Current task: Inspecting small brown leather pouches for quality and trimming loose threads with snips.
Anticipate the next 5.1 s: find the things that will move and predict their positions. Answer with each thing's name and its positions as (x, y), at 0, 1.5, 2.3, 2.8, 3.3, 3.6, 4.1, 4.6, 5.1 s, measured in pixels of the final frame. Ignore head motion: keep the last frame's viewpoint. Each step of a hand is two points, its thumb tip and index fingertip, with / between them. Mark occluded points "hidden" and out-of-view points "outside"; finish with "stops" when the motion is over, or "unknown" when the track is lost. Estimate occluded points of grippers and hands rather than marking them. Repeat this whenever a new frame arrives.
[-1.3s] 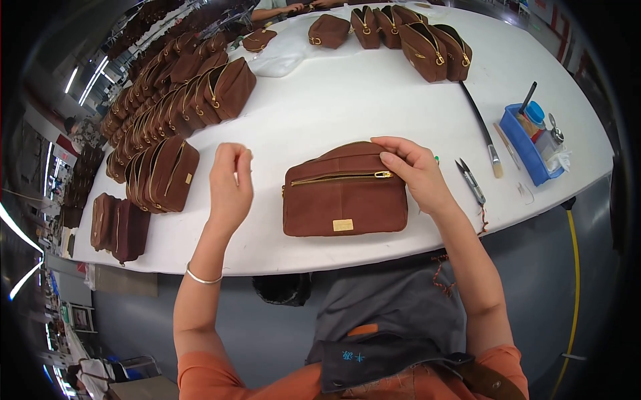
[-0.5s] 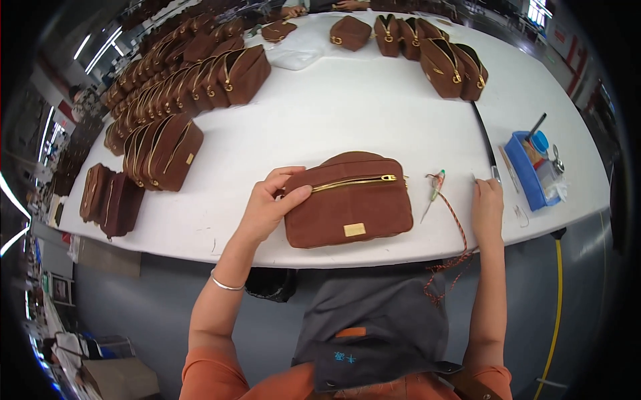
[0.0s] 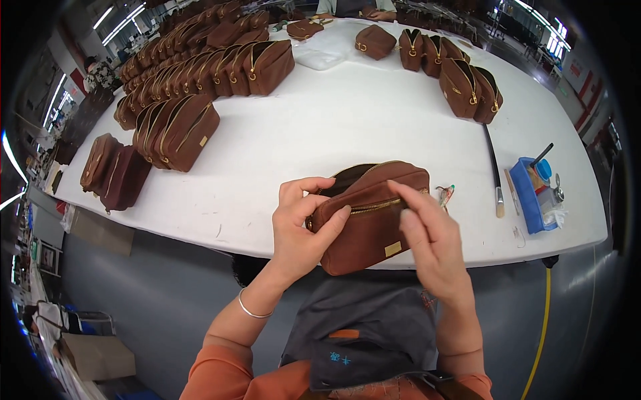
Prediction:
brown leather zip pouch: (367, 217) (364, 214) (368, 211) (367, 215) (367, 220) (374, 201) (363, 208) (358, 214) (372, 240)
metal thread snips with cord: hidden (407, 210) (318, 292) (406, 258) (430, 234) (458, 216) stops
left hand: (345, 213)/(338, 206) (306, 186)/(325, 196) (322, 188)/(330, 191) (325, 195)/(329, 199) (371, 164)/(381, 174) (357, 157)/(365, 151) (350, 187)/(351, 167) (337, 198)/(304, 166) (353, 215)/(353, 212)
right hand: (403, 215)/(394, 185) (401, 214)/(396, 195) (308, 294)/(326, 287) (379, 251)/(391, 257) (413, 229)/(406, 238) (445, 212)/(448, 213) (378, 233)/(392, 185) (369, 211)/(369, 194) (390, 189)/(390, 186)

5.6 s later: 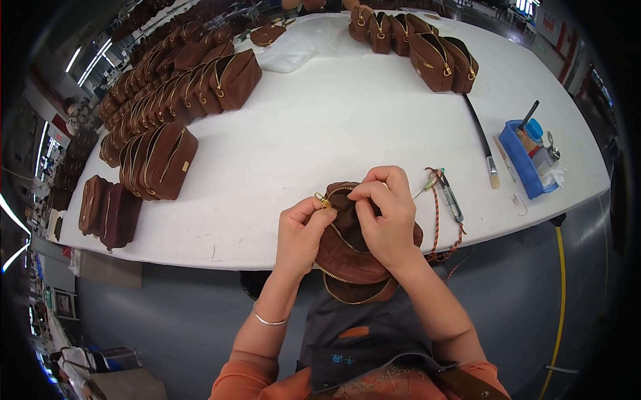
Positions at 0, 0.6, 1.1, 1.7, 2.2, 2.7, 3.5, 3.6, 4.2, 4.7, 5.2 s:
brown leather zip pouch: (359, 242) (361, 242) (364, 243) (370, 239) (364, 236) (355, 236) (364, 222) (376, 212) (396, 192) (389, 193) (387, 190)
left hand: (333, 208)/(337, 213) (336, 221)/(336, 212) (338, 224)/(341, 206) (340, 221)/(341, 201) (326, 204)/(325, 194) (289, 213)/(292, 190) (318, 187)/(317, 157) (330, 196)/(328, 161) (347, 216)/(358, 189) (349, 217)/(347, 164) (352, 216)/(346, 170)
right hand: (362, 198)/(358, 196) (354, 224)/(353, 216) (351, 224)/(351, 218) (351, 219)/(359, 219) (423, 208)/(426, 202) (518, 202)/(519, 200) (334, 283)/(330, 248) (354, 271)/(351, 238) (375, 191)/(377, 179) (369, 205)/(368, 194) (368, 210)/(366, 203)

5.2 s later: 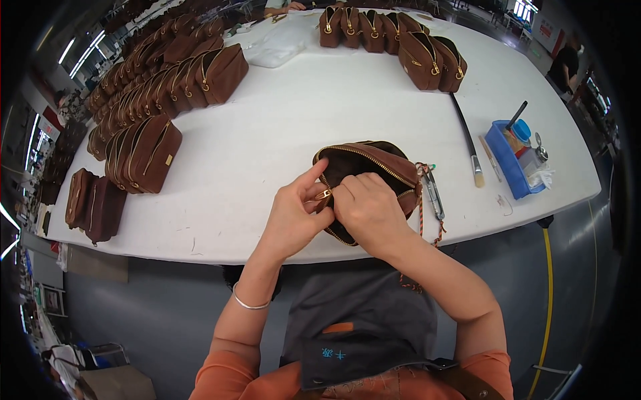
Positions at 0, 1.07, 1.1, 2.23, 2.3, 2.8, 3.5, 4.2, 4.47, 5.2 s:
brown leather zip pouch: (367, 185) (338, 158) (339, 160) (351, 176) (350, 177) (351, 173) (356, 182) (356, 189) (349, 188) (347, 185)
left hand: (330, 211)/(325, 165) (308, 174)/(315, 189) (307, 174)/(315, 192) (332, 166)/(361, 172) (328, 158)/(360, 163) (325, 144)/(354, 154) (368, 201)/(372, 196) (339, 193)/(357, 192) (354, 195)/(361, 185) (329, 191)/(336, 169)
right hand: (346, 205)/(344, 198) (491, 189)/(492, 188) (477, 190)/(479, 183) (381, 165)/(380, 151) (381, 156)/(379, 146) (382, 139)/(377, 138) (404, 172)/(394, 160) (415, 182)/(401, 174) (393, 205)/(401, 184) (416, 205)/(414, 210)

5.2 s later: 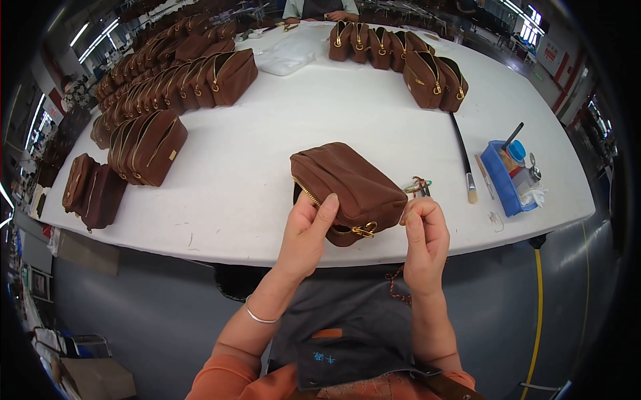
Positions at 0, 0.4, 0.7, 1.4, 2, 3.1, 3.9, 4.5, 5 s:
brown leather zip pouch: (347, 192) (345, 190) (345, 189) (339, 186) (336, 190) (344, 157) (337, 188) (330, 207) (332, 207)
left hand: (330, 196)/(337, 176) (322, 194)/(332, 177) (327, 199)/(336, 184) (307, 187)/(319, 173) (289, 172)/(308, 169) (336, 177)/(337, 172) (325, 200)/(337, 184) (320, 194)/(340, 185) (321, 194)/(338, 186)
right hand: (411, 214)/(408, 218) (351, 232)/(360, 217) (350, 227)/(356, 223) (385, 220)/(382, 221) (487, 211)/(488, 212) (437, 191)/(432, 184) (378, 212)/(386, 181) (373, 233)/(379, 204) (372, 240)/(377, 228)

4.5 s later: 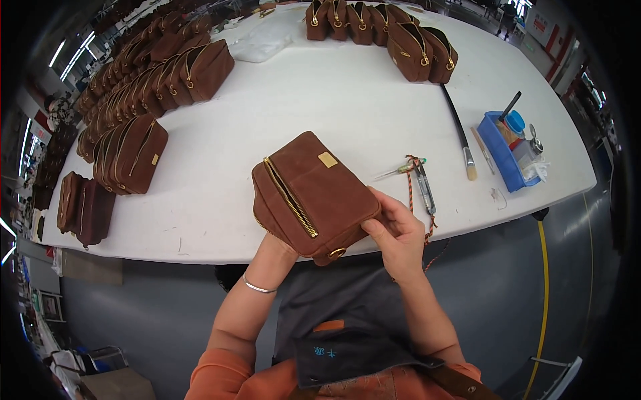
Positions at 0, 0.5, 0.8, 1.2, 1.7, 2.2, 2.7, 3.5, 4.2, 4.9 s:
brown leather zip pouch: (316, 197) (318, 197) (319, 197) (326, 200) (327, 200) (320, 182) (315, 181) (315, 181) (315, 181) (328, 102)
metal thread snips with cord: (425, 189) (425, 189) (425, 189) (425, 189) (425, 189) (425, 189) (425, 189) (421, 179) (434, 183) (452, 184)
left hand: (303, 185)/(324, 172) (305, 184)/(323, 172) (301, 179)/(326, 173) (279, 216)/(293, 199) (290, 222)/(302, 201) (288, 175)/(284, 154) (309, 220)/(305, 198) (164, 220)/(163, 220) (186, 188)/(184, 175) (308, 136)/(311, 99)
right hand: (363, 222)/(368, 190) (362, 232)/(366, 219) (372, 208)/(376, 208) (397, 204)/(399, 203) (377, 235)/(385, 225) (379, 217)/(385, 216) (380, 215)/(377, 219) (422, 189)/(423, 191) (437, 177)/(434, 174) (450, 173)/(440, 163)

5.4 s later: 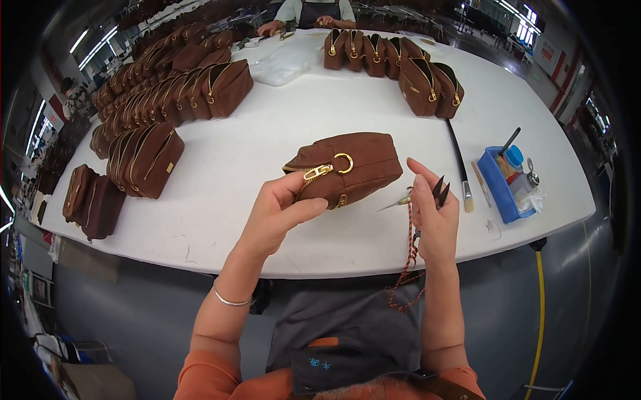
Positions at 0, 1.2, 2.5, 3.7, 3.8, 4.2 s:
brown leather zip pouch: (345, 168) (355, 199) (352, 188) (357, 195) (353, 197) (354, 204)
metal thread snips with cord: (437, 198) (428, 223) (404, 221) (421, 218) (416, 218) (426, 208)
left hand: (323, 205)/(330, 177) (321, 213)/(345, 220) (227, 221)/(231, 218) (310, 213)/(316, 202) (308, 219)/(316, 185) (303, 233)/(309, 182)
right hand: (418, 177)/(409, 166) (412, 201)/(406, 184) (393, 210)/(403, 184) (400, 200)/(410, 177) (395, 199)/(404, 176) (402, 195)/(410, 179)

